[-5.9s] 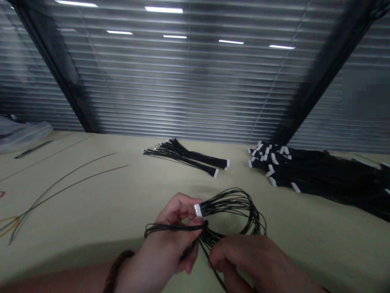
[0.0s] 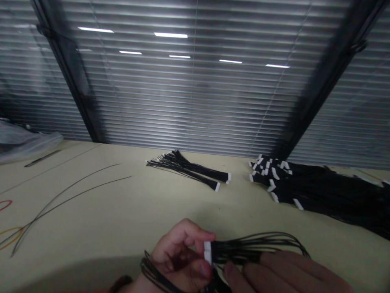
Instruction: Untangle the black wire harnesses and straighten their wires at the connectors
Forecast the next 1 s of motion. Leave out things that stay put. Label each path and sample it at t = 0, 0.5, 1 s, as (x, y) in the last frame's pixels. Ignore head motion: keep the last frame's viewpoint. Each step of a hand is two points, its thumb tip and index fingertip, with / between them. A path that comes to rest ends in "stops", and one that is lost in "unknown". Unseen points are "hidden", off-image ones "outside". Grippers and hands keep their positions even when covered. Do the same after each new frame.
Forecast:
black wire harness with white connectors: (241, 248) (237, 245) (216, 220)
left hand: (208, 270)/(211, 241) (213, 254)/(213, 237) (197, 215)/(192, 201)

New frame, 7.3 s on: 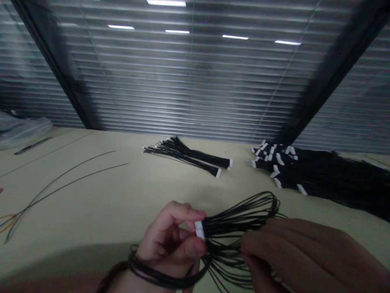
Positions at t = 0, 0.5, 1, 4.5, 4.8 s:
black wire harness with white connectors: (235, 228) (234, 229) (232, 226) (245, 198) (297, 189)
left hand: (198, 241)/(200, 216) (196, 246)/(199, 219) (207, 240)/(207, 223) unknown

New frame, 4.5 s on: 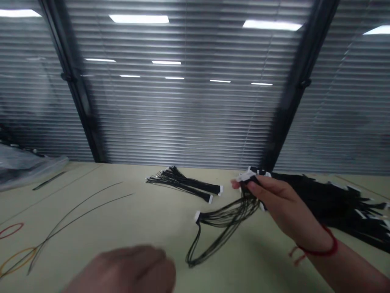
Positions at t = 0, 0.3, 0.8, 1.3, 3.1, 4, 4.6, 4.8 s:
black wire harness with white connectors: (227, 218) (262, 213) (317, 240) (379, 270) stops
black wire harness with loose wire ends: hidden hidden hidden (188, 185) (160, 194) (158, 153) (180, 190) (189, 191)
right hand: (245, 186)/(235, 189) (313, 166)/(276, 158) unknown

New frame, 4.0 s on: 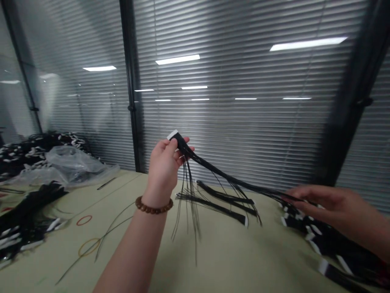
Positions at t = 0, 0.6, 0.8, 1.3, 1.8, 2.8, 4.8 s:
black wire harness with loose wire ends: (204, 169) (228, 208) (239, 211) (264, 225) (283, 246) (297, 256) (229, 173)
left hand: (178, 137)/(174, 142) (226, 156)/(216, 158) (235, 162)/(224, 163) (257, 185)/(252, 180) (282, 219)/(295, 222) (286, 212)/(284, 197) (179, 152)/(178, 145)
right hand: (290, 201)/(289, 201) (228, 256)/(237, 255) (240, 220)/(238, 218) (284, 225)/(264, 217) (275, 221)/(276, 225) (273, 226)/(266, 218) (337, 172)/(312, 176)

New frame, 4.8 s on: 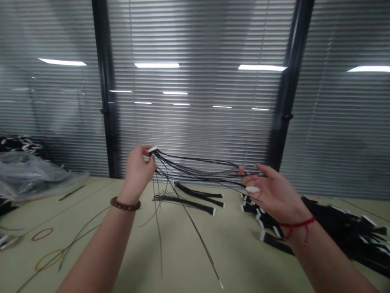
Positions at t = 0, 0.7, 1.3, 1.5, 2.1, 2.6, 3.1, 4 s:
black wire harness with loose wire ends: (192, 171) (188, 176) (224, 228) (227, 236) (230, 228) (241, 224) (236, 221) (207, 246)
left hand: (152, 156)/(151, 150) (157, 157)/(155, 162) (211, 188)/(199, 200) (215, 193)/(204, 206) (209, 201)/(204, 209) (232, 220)/(227, 219) (231, 209)/(230, 215) (227, 194)/(229, 202)
right hand: (255, 165)/(242, 169) (237, 185)/(236, 178) (210, 212)/(212, 188) (204, 214)/(207, 211) (214, 204)/(219, 214) (231, 189)/(236, 205) (224, 197)/(226, 200) (199, 230)/(202, 237)

